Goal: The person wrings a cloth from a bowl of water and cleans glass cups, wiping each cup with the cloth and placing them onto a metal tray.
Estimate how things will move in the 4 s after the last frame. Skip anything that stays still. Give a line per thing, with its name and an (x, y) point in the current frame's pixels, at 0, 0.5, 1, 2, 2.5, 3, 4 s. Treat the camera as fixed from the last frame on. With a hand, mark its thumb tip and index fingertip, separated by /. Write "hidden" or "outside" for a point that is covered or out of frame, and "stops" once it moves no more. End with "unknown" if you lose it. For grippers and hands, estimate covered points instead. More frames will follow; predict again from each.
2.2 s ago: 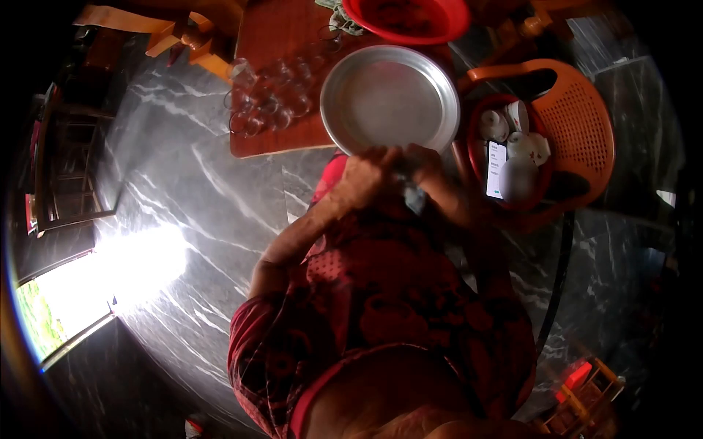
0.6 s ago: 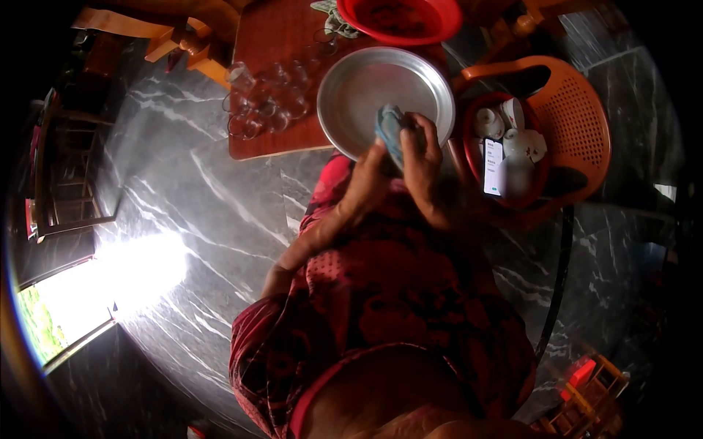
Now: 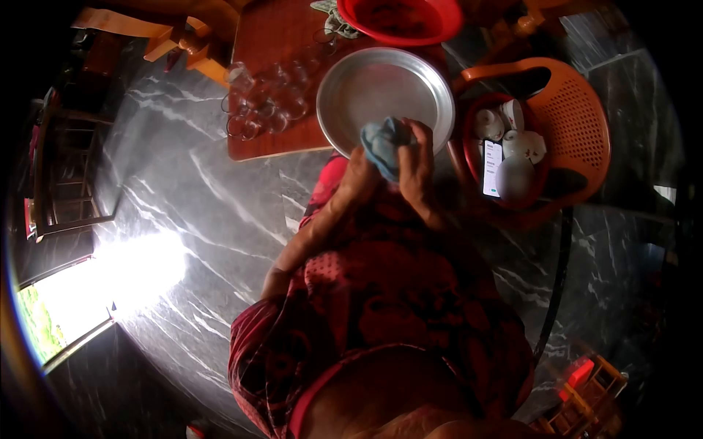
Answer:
blue cloth: (384, 146) (396, 137) (381, 139) (416, 159) (385, 188) (387, 194) (405, 182)
clear glass cup: (384, 157) (392, 157) (380, 151) (356, 131) (359, 75) stops
left hand: (387, 154)/(391, 146) (388, 147)/(399, 141) (365, 136)/(386, 128) (358, 115)/(362, 112) (367, 77)/(353, 57) (370, 77)/(356, 57) (329, 41)/(329, 38)
right hand: (399, 148)/(407, 120) (418, 123)/(408, 118) (386, 170)/(404, 139) (439, 151)/(425, 136) (397, 201)/(394, 172) (392, 209)/(391, 186) (444, 181)/(407, 159)

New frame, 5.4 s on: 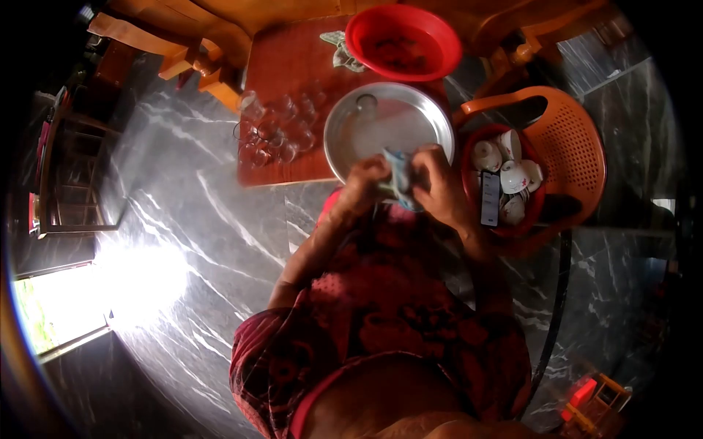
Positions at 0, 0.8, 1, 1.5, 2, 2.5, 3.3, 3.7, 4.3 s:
blue cloth: (398, 178) (410, 213) (410, 234) (403, 206) (413, 213) (409, 224) (417, 221) (429, 203) (393, 192)
clear glass cup: (383, 183) (398, 196) (398, 215) (395, 199) (402, 192) (395, 203) (404, 197) (364, 195) (385, 200)
left hand: (388, 167)/(399, 165) (398, 182)/(392, 176) (408, 203)/(400, 190) (387, 169)/(395, 186) (398, 176)/(393, 172) (401, 192)/(390, 177) (403, 191)/(393, 175) (358, 169)/(365, 175) (396, 194)/(402, 184)
right hand: (416, 183)/(413, 160) (391, 200)/(393, 200) (389, 224)/(390, 215) (412, 186)/(412, 182) (398, 189)/(402, 191) (398, 205)/(398, 201) (411, 182)/(409, 185) (426, 185)/(424, 169) (386, 194)/(405, 158)

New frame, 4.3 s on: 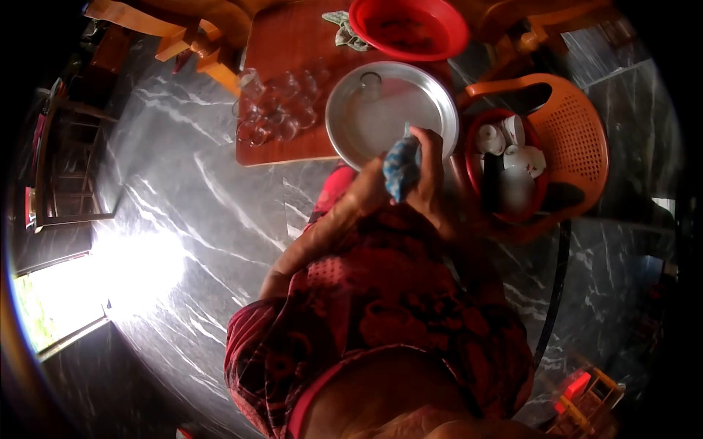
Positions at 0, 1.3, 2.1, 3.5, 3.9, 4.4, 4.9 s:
blue cloth: (401, 167) (424, 176) (434, 175) (438, 198) (431, 185) (420, 180) (416, 178)
clear glass cup: (392, 176) (409, 177) (410, 187) (418, 190) (410, 181) (409, 180) (403, 181)
left hand: (403, 170)/(409, 160) (417, 194)/(410, 158) (413, 196)/(413, 180) (422, 210)/(424, 174) (407, 164)/(409, 161) (400, 171)/(407, 172) (396, 166)/(404, 164)
right hand: (394, 169)/(413, 132) (423, 172)/(421, 156) (433, 167)/(427, 147) (421, 184)/(422, 173) (422, 176)/(422, 161) (422, 188)/(416, 156) (412, 191)/(401, 156)

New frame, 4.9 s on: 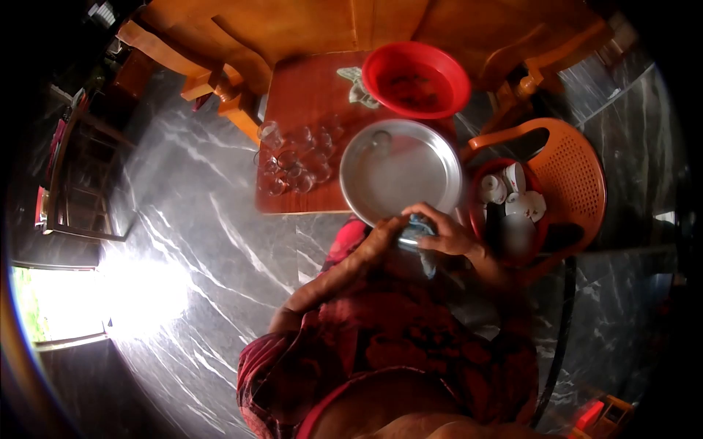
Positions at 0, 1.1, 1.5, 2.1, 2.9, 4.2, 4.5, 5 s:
blue cloth: (421, 234) (414, 251) (425, 245) (427, 241) (414, 252) (422, 246) (419, 243) (426, 261)
left hand: (404, 223)/(411, 220) (413, 224)/(402, 218) (419, 223)/(410, 212) (421, 234)/(406, 221) (405, 223)/(405, 217) (418, 223)/(407, 222) (418, 227)/(407, 221) (423, 244)/(413, 224)
right hand: (417, 245)/(408, 214) (403, 239)/(402, 235) (411, 240)/(421, 226) (414, 238)/(423, 230) (413, 244)/(414, 228) (413, 244)/(421, 225) (410, 244)/(415, 228) (414, 251)/(406, 247)

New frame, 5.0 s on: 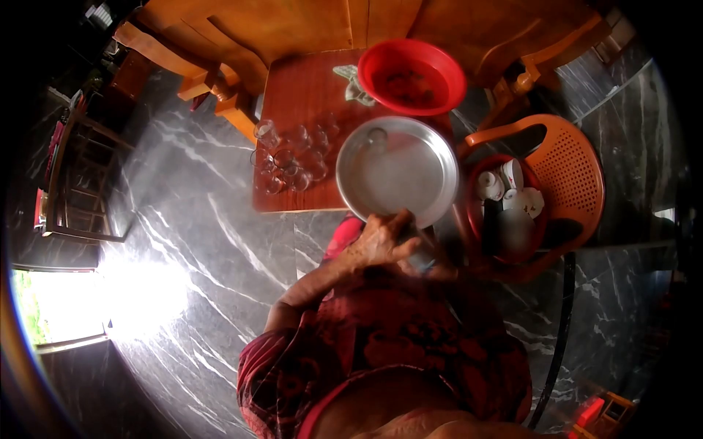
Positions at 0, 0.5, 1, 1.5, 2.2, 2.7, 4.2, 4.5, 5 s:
blue cloth: (422, 257) (416, 225) (407, 221) (458, 193) (415, 217) (452, 197) (399, 230) (407, 231) (426, 246)
clear glass cup: (411, 241) (405, 225) (394, 210) (370, 191) (401, 218) (424, 229) (386, 225) (391, 220) (415, 241)
left hand: (418, 240)/(408, 220) (421, 225)/(410, 210) (400, 211)/(398, 201) (368, 189)/(372, 180) (398, 208)/(412, 208) (435, 244)/(430, 214) (390, 214)/(403, 205) (393, 216)/(395, 202) (411, 251)/(424, 224)
right hand: (409, 247)/(402, 244) (415, 224)/(414, 224) (419, 222)/(420, 214) (466, 201)/(468, 195) (396, 235)/(408, 192) (470, 177)/(450, 171) (394, 251)/(394, 211) (394, 239)/(405, 209) (410, 240)/(404, 234)

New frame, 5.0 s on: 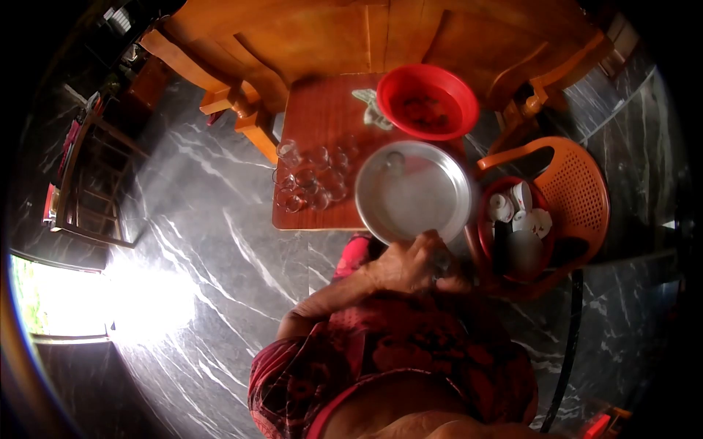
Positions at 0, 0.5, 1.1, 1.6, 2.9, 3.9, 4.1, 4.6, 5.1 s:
blue cloth: (442, 264) (439, 247) (432, 266) (431, 247) (452, 233) (428, 228) (423, 232) (432, 232) (427, 227)
clear glass cup: (432, 259) (421, 244) (421, 257) (416, 239) (406, 224) (417, 230) (413, 229) (417, 231) (416, 219)
left hand: (429, 268)/(442, 243) (421, 249)/(422, 222) (424, 260)/(423, 237) (424, 240)/(415, 225) (411, 225)/(410, 213) (413, 216)/(427, 214) (413, 219)/(425, 215) (417, 219)/(424, 216) (406, 210)/(422, 213)
right hand: (426, 258)/(421, 253) (428, 254)/(440, 229) (419, 259)/(419, 245) (433, 236)/(427, 233) (467, 221)/(456, 214) (413, 240)/(439, 204) (406, 255)/(434, 205) (421, 241)/(437, 214) (418, 244)/(436, 201)

